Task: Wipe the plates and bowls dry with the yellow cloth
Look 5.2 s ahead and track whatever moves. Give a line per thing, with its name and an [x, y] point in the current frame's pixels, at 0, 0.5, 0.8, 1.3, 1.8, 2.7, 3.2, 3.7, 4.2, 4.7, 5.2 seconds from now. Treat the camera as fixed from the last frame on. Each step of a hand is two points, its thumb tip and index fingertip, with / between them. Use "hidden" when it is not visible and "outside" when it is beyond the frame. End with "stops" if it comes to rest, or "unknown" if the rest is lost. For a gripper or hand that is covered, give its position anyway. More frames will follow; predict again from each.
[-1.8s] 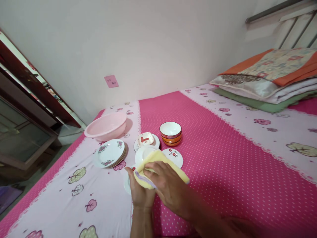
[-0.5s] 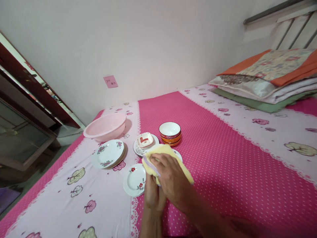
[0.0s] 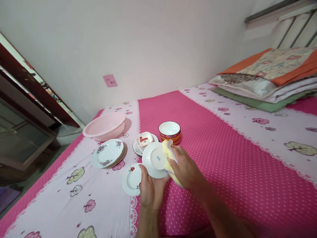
yellow cloth: [170, 159] [162, 168] [168, 162] [194, 169] [202, 167] [201, 155] [194, 168] [193, 170] [193, 169] [195, 147] [199, 146]
small white plate with red flowers: [157, 160] [159, 158] [163, 164] [174, 163] [181, 167] [170, 160] [169, 159] stops
small white plate with red flowers: [134, 179] [134, 179] [134, 179] [134, 179] [134, 179] [134, 179] [134, 179] [134, 179] [134, 179] [134, 179] [141, 181]
left hand: [142, 162]/[152, 151] [146, 165]/[155, 159] [163, 162]/[169, 156] [176, 176]/[173, 157] [179, 173]/[178, 171] [170, 168]/[168, 174] [167, 166]/[164, 167] [168, 166]/[164, 165] [166, 165]/[161, 164] [121, 170]/[117, 175] [125, 176]/[123, 180]
right hand: [171, 157]/[167, 145] [151, 180]/[142, 170] [172, 156]/[165, 145] [182, 156]/[181, 151] [191, 152]/[191, 151] [199, 141]/[201, 144] [185, 154]/[186, 158] [183, 155]/[184, 159] [185, 154]/[186, 156] [202, 144]/[198, 138] [208, 139]/[204, 137]

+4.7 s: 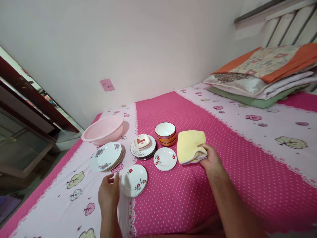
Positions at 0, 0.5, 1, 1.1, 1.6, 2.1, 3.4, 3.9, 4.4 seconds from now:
yellow cloth: [191, 146] [194, 146] [191, 148] [192, 148] [188, 152] [163, 148] [140, 179] [161, 162] [153, 163]
small white plate with red flowers: [134, 180] [133, 180] [125, 170] [131, 167] [144, 168] [148, 169] [145, 166] [141, 169] [146, 175]
left hand: [120, 172]/[116, 177] [124, 178]/[122, 182] [117, 169]/[119, 168] [125, 168]/[128, 165] [129, 166]/[139, 157] [136, 163]/[144, 155] [129, 174]/[138, 166] [132, 165]/[139, 158] [142, 167]/[148, 158]
right hand: [196, 143]/[193, 137] [203, 138]/[199, 136] [197, 141]/[194, 138] [197, 141]/[193, 138] [194, 140]/[189, 139] [165, 157]/[164, 149] [140, 198]/[127, 187] [161, 174]/[151, 166] [150, 172]/[140, 163]

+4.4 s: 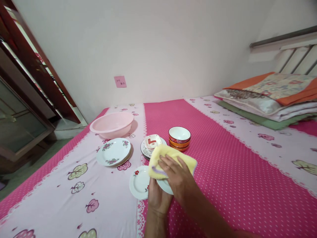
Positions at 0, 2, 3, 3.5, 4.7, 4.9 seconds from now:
yellow cloth: [171, 164] [166, 167] [165, 171] [181, 167] [178, 163] [176, 167]
small white plate with red flowers: [166, 176] hidden [159, 167] [168, 168] [169, 169] [162, 167]
right hand: [167, 174]/[156, 163] [166, 175]/[160, 163] [160, 185]/[149, 173] [181, 164]/[176, 150] [181, 167]/[173, 153] [174, 175]/[164, 165]

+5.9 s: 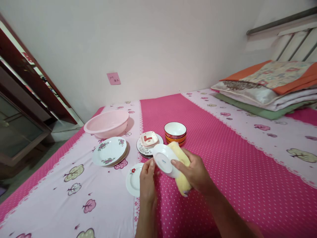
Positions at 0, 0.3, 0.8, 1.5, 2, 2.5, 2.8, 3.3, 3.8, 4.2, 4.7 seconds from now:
yellow cloth: [181, 167] [159, 173] [169, 157] [155, 177] [198, 168] [204, 183] [208, 164] [209, 160] [210, 159] [209, 159] [201, 168]
small white plate with red flowers: [166, 161] [151, 169] [158, 173] [166, 171] [160, 170] [169, 164] [173, 162] [174, 161] [173, 158] stops
left hand: [153, 159]/[156, 157] [137, 162]/[152, 159] [142, 164]/[149, 155] [143, 168]/[152, 164] [143, 163]/[151, 155] [157, 162]/[163, 171] [168, 164]/[169, 174] [173, 164]/[171, 171] [171, 165]/[166, 171] [176, 167]/[172, 175] [176, 174]/[175, 183]
right hand: [171, 160]/[170, 153] [157, 187]/[147, 176] [167, 164]/[157, 154] [152, 183]/[142, 173] [194, 147]/[192, 150] [185, 160]/[184, 165] [206, 143]/[200, 148] [214, 140]/[204, 143] [213, 139]/[205, 143] [212, 139]/[204, 142] [204, 151]/[195, 153]

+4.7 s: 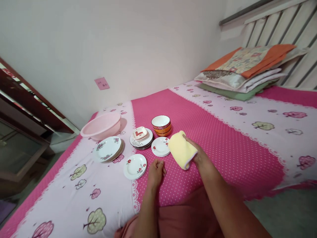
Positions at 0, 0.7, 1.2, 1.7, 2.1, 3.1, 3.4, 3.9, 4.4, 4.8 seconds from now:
yellow cloth: [182, 149] [180, 161] [182, 162] [187, 169] [197, 168] [197, 172] [198, 172] [190, 173] [165, 200] [158, 203]
small white plate with red flowers: [135, 166] [135, 166] [135, 166] [135, 166] [135, 166] [130, 172] [128, 174] [144, 200] [149, 206] [157, 217]
left hand: [164, 158]/[164, 166] outside/[146, 218] outside/[149, 215] [154, 235]/[150, 211] [147, 230]/[146, 213] unknown
right hand: [182, 136]/[177, 139] [181, 149]/[179, 150] [183, 151]/[180, 151] [188, 175]/[186, 164] [199, 167]/[198, 164] [198, 167]/[199, 165] [199, 167]/[199, 164] [193, 160]/[191, 159] [164, 221]/[146, 210] [146, 226]/[129, 213]

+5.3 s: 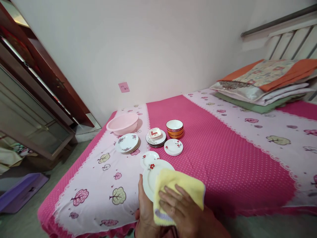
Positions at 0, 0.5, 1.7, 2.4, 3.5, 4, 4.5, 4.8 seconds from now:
yellow cloth: [178, 195] [173, 173] [172, 202] [196, 189] [180, 175] [183, 199] [185, 173] [189, 187]
small white plate with red flowers: [160, 182] [169, 195] hidden [174, 178] [173, 187] [173, 183] [171, 183] [165, 178]
left hand: [145, 176]/[160, 172] [158, 182]/[165, 171] unknown
right hand: [169, 214]/[158, 204] [163, 182]/[151, 173] [164, 226]/[153, 209] [189, 171]/[184, 167] [182, 183]/[176, 169] [176, 218]/[165, 204] [179, 176]/[172, 163] [185, 203]/[174, 190]

